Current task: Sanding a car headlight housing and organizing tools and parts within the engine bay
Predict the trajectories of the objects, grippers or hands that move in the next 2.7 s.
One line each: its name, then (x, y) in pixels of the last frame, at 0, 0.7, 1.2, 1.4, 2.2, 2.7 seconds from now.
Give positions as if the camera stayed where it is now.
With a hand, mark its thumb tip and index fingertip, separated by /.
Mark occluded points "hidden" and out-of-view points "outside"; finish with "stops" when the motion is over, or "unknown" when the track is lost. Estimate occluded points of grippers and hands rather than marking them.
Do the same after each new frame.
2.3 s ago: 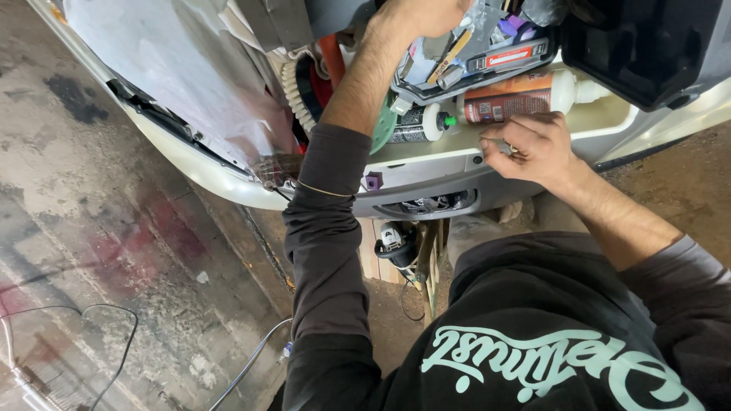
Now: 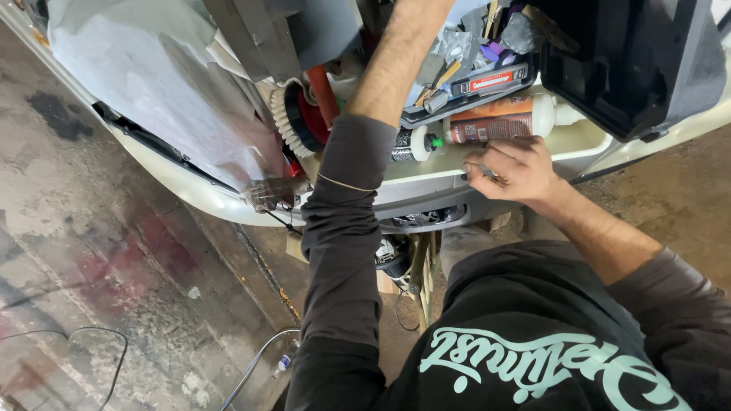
small sanding stick: (491, 174) (487, 172) (497, 146) hidden hidden hidden
left hand: outside/(409, 11) outside/(381, 14) unknown
right hand: (471, 166)/(473, 164) (463, 165)/(465, 163) (465, 141)/(466, 138) (525, 41)/(510, 17) (502, 25)/(505, 29) (470, 62)/(477, 56)

